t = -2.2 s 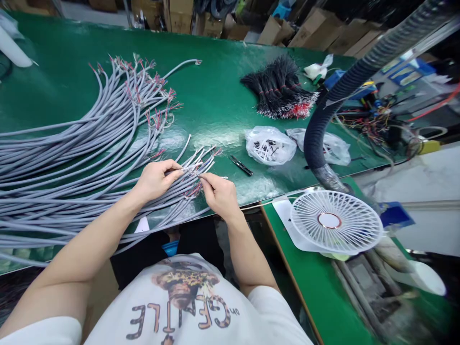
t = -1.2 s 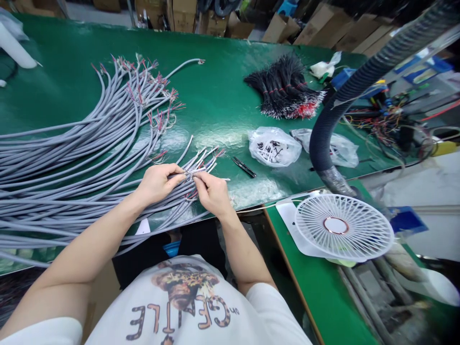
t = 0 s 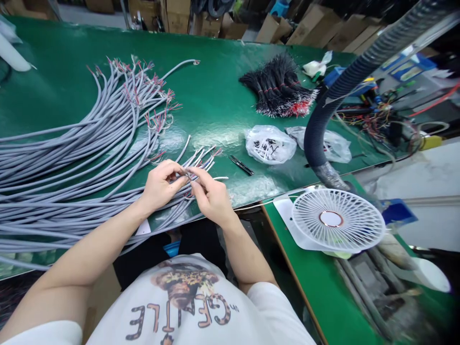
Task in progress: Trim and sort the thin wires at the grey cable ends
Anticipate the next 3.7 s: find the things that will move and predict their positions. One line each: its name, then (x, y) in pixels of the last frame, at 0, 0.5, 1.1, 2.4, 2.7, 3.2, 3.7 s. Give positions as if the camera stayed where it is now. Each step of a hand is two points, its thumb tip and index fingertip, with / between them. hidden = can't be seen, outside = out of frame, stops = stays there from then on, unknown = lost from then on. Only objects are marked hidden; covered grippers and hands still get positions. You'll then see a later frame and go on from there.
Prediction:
grey cable with thin wire ends: (183, 175) (182, 174) (172, 173) (171, 163) (170, 163) (175, 168) (176, 167)
small thin metal blade: hidden hidden (228, 197) (181, 167) (180, 167) (181, 170) (184, 175)
left hand: (188, 177)/(185, 177) (184, 175)/(180, 174) (172, 171)/(169, 163) (177, 161)/(169, 170) (177, 162)/(171, 170) (179, 167)/(176, 173) (180, 165)/(179, 168)
right hand: (195, 183)/(187, 170) (197, 177)/(188, 165) (224, 160)/(220, 147) (185, 175)/(175, 165) (183, 174)/(176, 167) (181, 173)/(181, 178) (186, 180)/(181, 180)

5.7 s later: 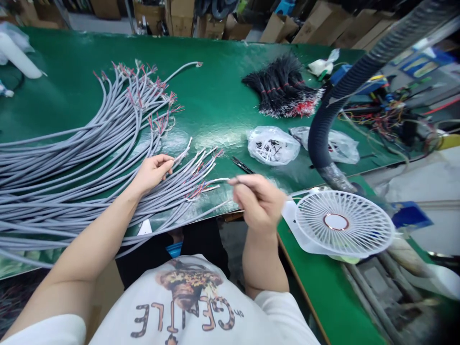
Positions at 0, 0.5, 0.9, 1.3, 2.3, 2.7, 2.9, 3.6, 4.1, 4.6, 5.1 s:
grey cable with thin wire ends: (172, 164) (179, 169) (174, 166) (181, 173) (180, 176) (182, 178) (175, 172) (177, 167) (176, 168) (176, 168) (179, 169)
small thin metal blade: (233, 182) (215, 181) (205, 180) (197, 179) hidden hidden (193, 197) (188, 176) (184, 174) (185, 174) hidden
left hand: (175, 161)/(175, 163) (184, 169)/(181, 169) (178, 167)/(179, 169) (183, 177)/(184, 174) (183, 179)/(179, 167) (184, 180)/(180, 174) (181, 175)/(177, 171) (179, 166)/(176, 164) (179, 167)/(176, 165) (180, 168)/(177, 166) (182, 172)/(180, 169)
right hand: (234, 191)/(221, 190) (195, 184)/(192, 171) (206, 172)/(202, 164) (200, 185)/(193, 180) (189, 177)/(188, 182) (193, 178)/(191, 183) (190, 186)/(187, 190) (191, 180)/(183, 179) (188, 178)/(181, 177) (187, 178)/(182, 178) (188, 173)/(185, 178)

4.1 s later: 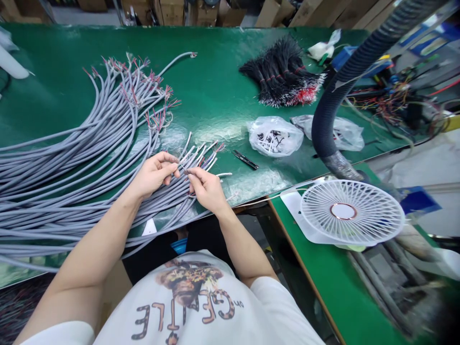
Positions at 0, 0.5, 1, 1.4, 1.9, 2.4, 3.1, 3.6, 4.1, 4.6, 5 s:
grey cable with thin wire ends: (177, 167) (177, 167) (181, 167) stops
small thin metal blade: (186, 172) (187, 171) hidden hidden hidden hidden hidden hidden hidden hidden (220, 196)
left hand: (180, 165)/(177, 163) (182, 166)/(178, 164) (184, 170)/(181, 167) (185, 171)/(186, 168) (187, 170)/(182, 170) (188, 173)/(187, 176) (182, 171)/(183, 172) (185, 173)/(185, 173) (189, 173)/(185, 177) (188, 170)/(186, 172) (187, 171)/(189, 171)
right hand: (190, 176)/(183, 176) (189, 176)/(184, 176) (190, 170)/(187, 176) (193, 170)/(190, 174) (196, 173)/(188, 165) (192, 170)/(184, 165) (201, 183)/(192, 165) (197, 181)/(186, 165) (199, 169)/(192, 157) (197, 181)/(187, 165) (207, 163)/(202, 150)

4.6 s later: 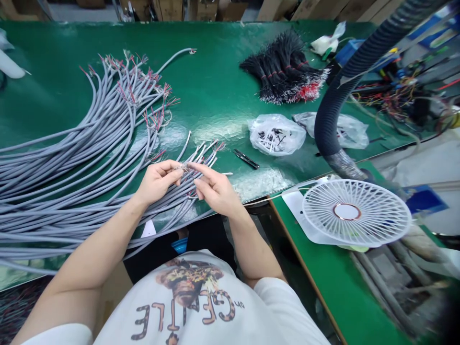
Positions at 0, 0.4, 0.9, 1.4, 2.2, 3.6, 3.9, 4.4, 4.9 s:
grey cable with thin wire ends: (180, 169) (181, 170) (178, 168) (178, 167) (174, 173) (167, 164) (167, 164) (175, 173) (179, 174)
small thin metal blade: hidden (219, 198) hidden hidden (221, 197) (181, 169) (182, 169) (194, 172) (197, 175)
left hand: (186, 171)/(184, 173) (185, 172)/(188, 172) (183, 173)/(187, 171) (182, 172)/(187, 167) (174, 173)/(175, 172) (173, 160)/(172, 170) (174, 161)/(173, 170) (180, 175)/(180, 176) (181, 180)/(184, 178)
right hand: (196, 182)/(185, 166) (206, 164)/(200, 151) (192, 181)/(184, 164) (197, 177)/(192, 158) (211, 161)/(207, 148) (183, 173)/(176, 174) (183, 172)/(177, 174) (196, 175)/(191, 175) (199, 178)/(195, 180)

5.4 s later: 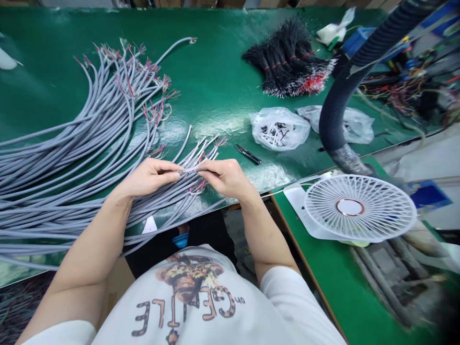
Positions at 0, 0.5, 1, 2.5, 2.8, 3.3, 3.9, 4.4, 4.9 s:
grey cable with thin wire ends: (182, 172) (181, 173) (184, 171) (187, 172) (175, 161) (170, 158) (170, 157) (176, 166) (179, 164)
small thin metal blade: hidden hidden hidden hidden (198, 184) (203, 171) (191, 169) (196, 163) (196, 161)
left hand: (181, 177)/(185, 174) (181, 178)/(185, 173) (183, 175)/(187, 170) (192, 175)/(189, 176) (183, 160)/(177, 164) (169, 151)/(166, 157) (169, 155)/(167, 153) (185, 168)/(179, 167) (183, 166)/(178, 161)
right hand: (200, 172)/(194, 174) (198, 174)/(193, 177) (195, 182)/(193, 185) (197, 178)/(196, 179) (198, 184)/(197, 184) (185, 179)/(196, 170) (190, 161)/(194, 163) (178, 162)/(189, 164) (182, 163)/(184, 165)

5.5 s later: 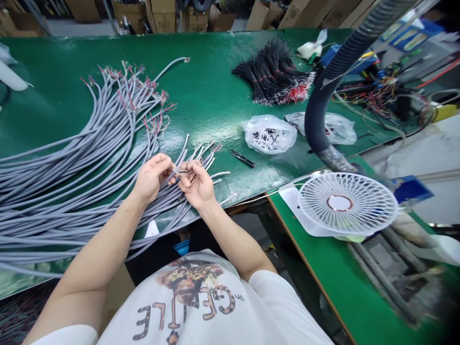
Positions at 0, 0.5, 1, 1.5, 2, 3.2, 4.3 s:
grey cable with thin wire ends: (172, 170) (175, 174) (172, 170) (177, 174) (178, 174) (179, 175) (186, 174)
small thin metal blade: (186, 172) hidden hidden hidden (199, 175) (211, 181) (211, 183)
left hand: (175, 162)/(170, 167) (178, 164)/(175, 174) (172, 158)/(170, 168) (176, 173)/(176, 175) (180, 177)/(178, 171) (179, 177)/(178, 169) (187, 177)/(187, 177)
right hand: (190, 164)/(190, 169) (180, 181)/(182, 184) (179, 167)/(183, 170) (203, 150)/(203, 155) (202, 175)/(196, 173) (198, 174)/(191, 172) (199, 173)/(191, 169)

